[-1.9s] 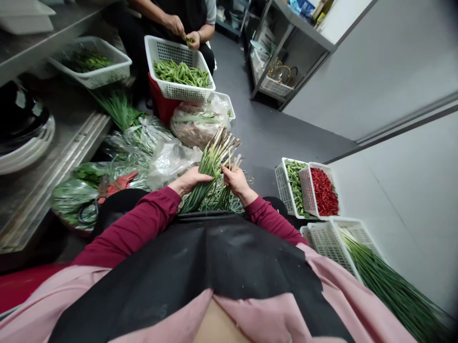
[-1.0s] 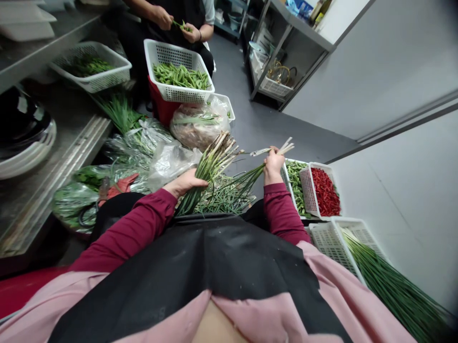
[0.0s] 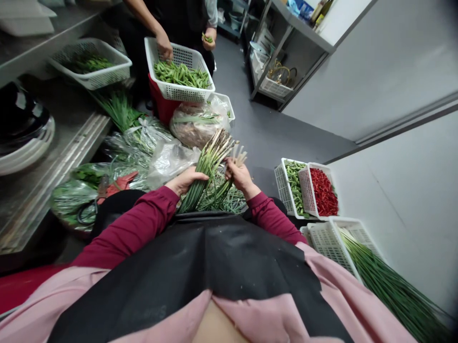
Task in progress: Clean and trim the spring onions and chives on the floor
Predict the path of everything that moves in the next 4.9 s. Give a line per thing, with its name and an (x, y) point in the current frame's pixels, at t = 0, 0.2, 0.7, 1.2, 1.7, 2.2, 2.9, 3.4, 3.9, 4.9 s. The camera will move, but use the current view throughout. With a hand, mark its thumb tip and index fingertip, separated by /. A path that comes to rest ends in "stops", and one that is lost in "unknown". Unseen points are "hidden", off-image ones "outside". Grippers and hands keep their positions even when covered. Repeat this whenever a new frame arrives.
bunch of untrimmed spring onions: (205, 167) (204, 165) (204, 166) (205, 165) (205, 167) (207, 167) (206, 165) (205, 166) (198, 161) (202, 165)
bunch of peeled white-stemmed spring onions: (231, 177) (230, 177) (230, 177) (268, 169) (234, 176) (230, 176) (231, 177) (246, 171) (270, 168) (250, 174)
right hand: (227, 162)/(225, 161) (219, 168)/(221, 168) (219, 167)/(221, 168) (257, 155)/(256, 155) (230, 156)/(231, 162) (218, 161)/(225, 166) (219, 167)/(222, 166) (245, 157)/(246, 150) (254, 160)/(254, 158) (237, 159)/(238, 162)

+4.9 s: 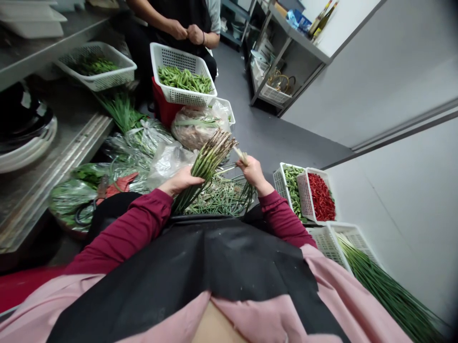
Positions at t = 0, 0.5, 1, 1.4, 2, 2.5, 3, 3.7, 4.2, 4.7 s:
bunch of peeled white-stemmed spring onions: (249, 177) (251, 185) (242, 184) (243, 173) (232, 181) (262, 171) (239, 181) (252, 172) (230, 182) (239, 185)
right hand: (237, 162)/(237, 166) (240, 169)/(241, 173) (231, 174)/(231, 172) (243, 151)/(241, 159) (220, 171)/(224, 172) (266, 152)/(268, 155) (228, 166)/(230, 166) (250, 155)/(249, 157) (222, 168)/(226, 171) (228, 175)/(228, 174)

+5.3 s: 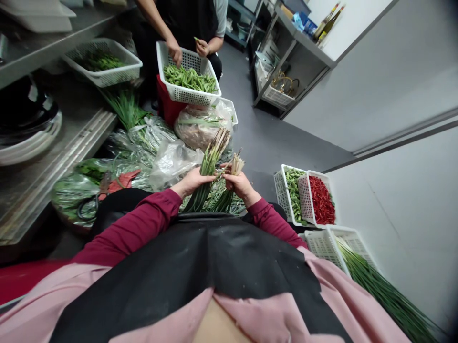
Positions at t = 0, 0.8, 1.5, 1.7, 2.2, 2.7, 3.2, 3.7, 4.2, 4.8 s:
bunch of peeled white-stemmed spring onions: (231, 184) (262, 171) (228, 182) (235, 179) (228, 181) (229, 183) (229, 184) (243, 178) (246, 185) (232, 179)
left hand: (217, 179)/(216, 174) (208, 184)/(203, 179) (213, 182)/(213, 179) (210, 178)/(213, 176) (214, 182)/(218, 179) (215, 178)/(217, 172) (216, 178)/(219, 170) (212, 180)/(213, 173) (206, 177)/(205, 173) (213, 180)/(213, 175)
right hand: (223, 176)/(221, 166) (271, 157)/(275, 152) (219, 167)/(219, 169) (233, 159)/(232, 166) (217, 167)/(222, 170) (221, 169)/(225, 170) (219, 172)/(223, 172) (239, 161)/(242, 162) (234, 173)/(236, 171) (224, 166)/(224, 168)

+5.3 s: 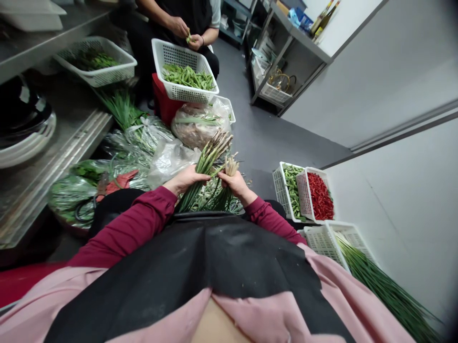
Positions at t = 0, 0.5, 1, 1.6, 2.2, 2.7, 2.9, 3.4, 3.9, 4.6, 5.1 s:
bunch of peeled white-stemmed spring onions: (227, 185) (225, 185) (236, 178) (240, 185) (228, 178) (228, 180) (226, 183) (254, 172) (260, 170) (229, 178) (227, 181)
left hand: (211, 178)/(208, 174) (214, 180)/(214, 172) (211, 182)/(213, 174) (209, 180)/(208, 174) (210, 181)/(216, 179) (210, 176)/(213, 171) (211, 176)/(211, 173) (207, 178)/(205, 174) (202, 179)/(200, 173) (210, 177)/(212, 172) (211, 176)/(212, 173)
right hand: (217, 173)/(220, 176) (215, 172)/(220, 177) (232, 160)/(234, 165) (225, 172)/(229, 178) (222, 163)/(223, 166) (218, 167)/(221, 170) (214, 173)/(217, 176) (255, 153)/(257, 154) (263, 151)/(266, 153) (221, 165)/(222, 166) (215, 170)/(218, 170)

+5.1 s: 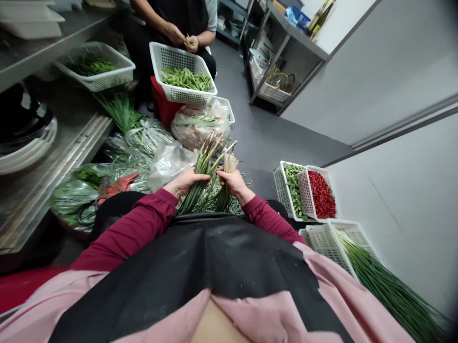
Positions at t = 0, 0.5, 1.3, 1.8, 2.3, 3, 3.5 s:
bunch of untrimmed spring onions: (202, 169) (200, 168) (204, 168) (198, 169) (193, 164) (201, 167) (203, 169)
bunch of peeled white-stemmed spring onions: (226, 182) (224, 184) (225, 183) (244, 176) (242, 183) (234, 181) (230, 182)
left hand: (211, 177)/(211, 174) (210, 176)/(210, 172) (213, 179)/(212, 175) (207, 179)/(202, 177) (202, 176)/(197, 172) (210, 178)/(207, 172) (212, 180)/(209, 175)
right hand: (214, 171)/(217, 171) (216, 174)/(216, 169) (212, 173)/(216, 177) (244, 158)/(246, 160) (230, 173)/(233, 173) (224, 167)/(227, 170) (224, 165)/(226, 168)

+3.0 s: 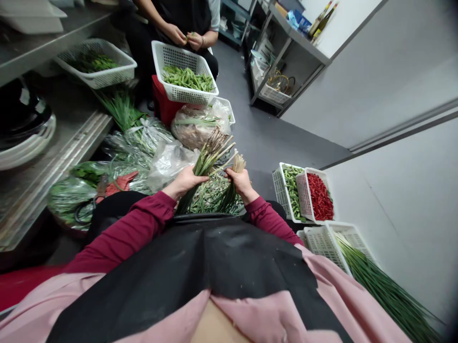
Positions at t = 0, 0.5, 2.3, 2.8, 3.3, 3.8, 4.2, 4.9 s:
bunch of untrimmed spring onions: (202, 167) (204, 169) (188, 167) (208, 172) (210, 172) (210, 172) (209, 173) (193, 168)
bunch of peeled white-stemmed spring onions: (235, 182) (231, 183) (249, 178) (231, 180) (229, 181) (232, 185) (233, 184) (261, 177)
left hand: (211, 178)/(208, 172) (213, 181)/(210, 175) (199, 177)/(194, 176) (214, 179)/(215, 180) (216, 181)/(218, 183) (216, 180)/(215, 179) (218, 182)/(216, 179) (204, 175)/(198, 176)
right hand: (225, 167)/(228, 170) (225, 165)/(227, 168) (244, 162)/(248, 164) (227, 165)/(228, 167) (217, 172)/(220, 173) (224, 174)/(227, 174) (223, 173)/(226, 175) (264, 161)/(266, 162)

